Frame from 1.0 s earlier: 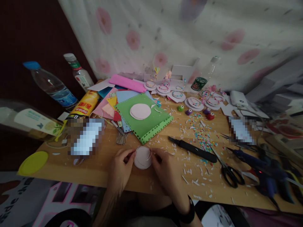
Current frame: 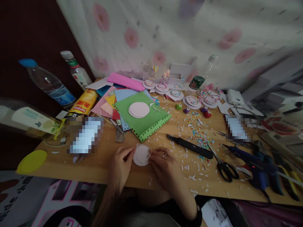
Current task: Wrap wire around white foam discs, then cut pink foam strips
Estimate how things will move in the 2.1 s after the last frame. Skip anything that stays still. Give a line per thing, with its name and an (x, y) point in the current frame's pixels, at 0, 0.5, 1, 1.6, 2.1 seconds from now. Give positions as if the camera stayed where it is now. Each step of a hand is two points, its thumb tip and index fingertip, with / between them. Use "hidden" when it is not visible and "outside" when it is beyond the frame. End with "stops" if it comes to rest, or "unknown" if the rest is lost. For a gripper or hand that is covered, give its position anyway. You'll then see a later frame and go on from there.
left hand: (133, 150)/(137, 147) (133, 151)/(138, 147) (132, 154)/(138, 148) (139, 163)/(136, 148) (139, 162)/(136, 148)

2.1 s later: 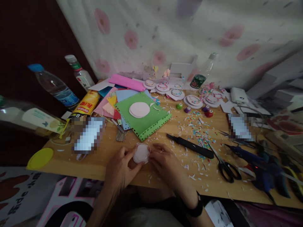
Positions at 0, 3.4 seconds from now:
white foam disc: (141, 153) (149, 153)
thin wire loop: (143, 151) (203, 148)
left hand: (140, 161)/(137, 147) (147, 156)/(141, 135)
right hand: (150, 159)/(148, 160) (219, 151)/(207, 152)

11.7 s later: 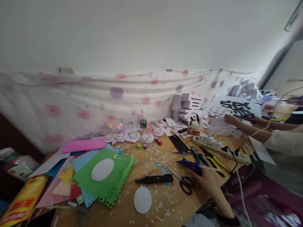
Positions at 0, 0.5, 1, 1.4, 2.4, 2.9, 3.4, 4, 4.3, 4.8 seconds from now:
blue hot glue gun: (191, 166) (205, 167) (202, 175) (196, 179) (203, 172) (201, 171) (198, 169) (198, 170) (200, 166) (204, 168)
right hand: (191, 168)/(194, 172) (195, 167)/(192, 168) (197, 169)/(189, 174) (195, 176)/(184, 185) (205, 168)/(190, 176) (201, 172)/(184, 175) (197, 170)/(186, 175) (200, 169)/(189, 179) (205, 163)/(188, 172) (209, 164)/(189, 173)

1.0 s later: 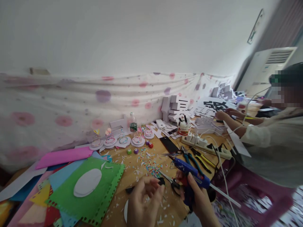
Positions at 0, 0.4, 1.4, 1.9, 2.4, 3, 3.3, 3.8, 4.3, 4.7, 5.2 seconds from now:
blue hot glue gun: (191, 176) (186, 181) (192, 172) (190, 171) (187, 170) (188, 170) (189, 166) (192, 168) (200, 175) (197, 182) (209, 188)
left hand: (164, 189)/(162, 189) (165, 175)/(166, 171) (165, 165)/(163, 167) (176, 165)/(181, 162) (176, 166)/(182, 163) (172, 161)/(176, 163) (164, 163)/(162, 167) (165, 164)/(162, 165) (185, 175)/(180, 179) (179, 183)/(169, 177) (173, 185)/(171, 178)
right hand: (186, 171)/(179, 176) (184, 178)/(175, 188) (193, 168)/(180, 177) (190, 172)/(174, 177) (186, 171)/(176, 177) (189, 170)/(180, 181) (194, 163)/(179, 174) (197, 164)/(180, 174) (207, 170)/(187, 182) (202, 176)/(186, 188) (215, 182)/(194, 193)

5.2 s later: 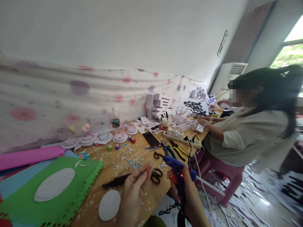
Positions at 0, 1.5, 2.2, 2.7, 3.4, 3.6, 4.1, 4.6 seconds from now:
thin wire loop: hidden (165, 180) (164, 179) (160, 176) (158, 174) (159, 173) (163, 171) (162, 170)
blue hot glue gun: (178, 170) (182, 173) (183, 180) (181, 176) (175, 181) (182, 177) (188, 177) (186, 178)
left hand: (148, 171)/(147, 165) (166, 180)/(164, 178) (165, 179)/(165, 177) (161, 177)/(163, 175) (161, 175)/(158, 173) (161, 177)/(159, 178) (165, 175)/(162, 171) (164, 169)/(163, 174)
right hand: (183, 163)/(167, 176) (168, 175)/(169, 177) (166, 178)/(169, 179) (165, 174)/(167, 178) (161, 178)/(163, 181) (167, 174)/(166, 174) (173, 176)/(168, 175) (174, 178)/(168, 175)

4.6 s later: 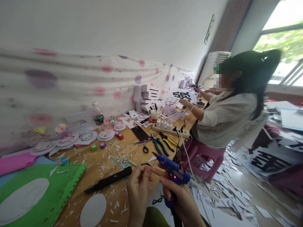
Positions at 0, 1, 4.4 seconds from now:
blue hot glue gun: (172, 172) (237, 177) (118, 187)
left hand: (150, 166)/(150, 170) (130, 173)/(132, 175) unknown
right hand: (160, 175)/(155, 171) (217, 169)/(208, 162) (94, 199)/(108, 194)

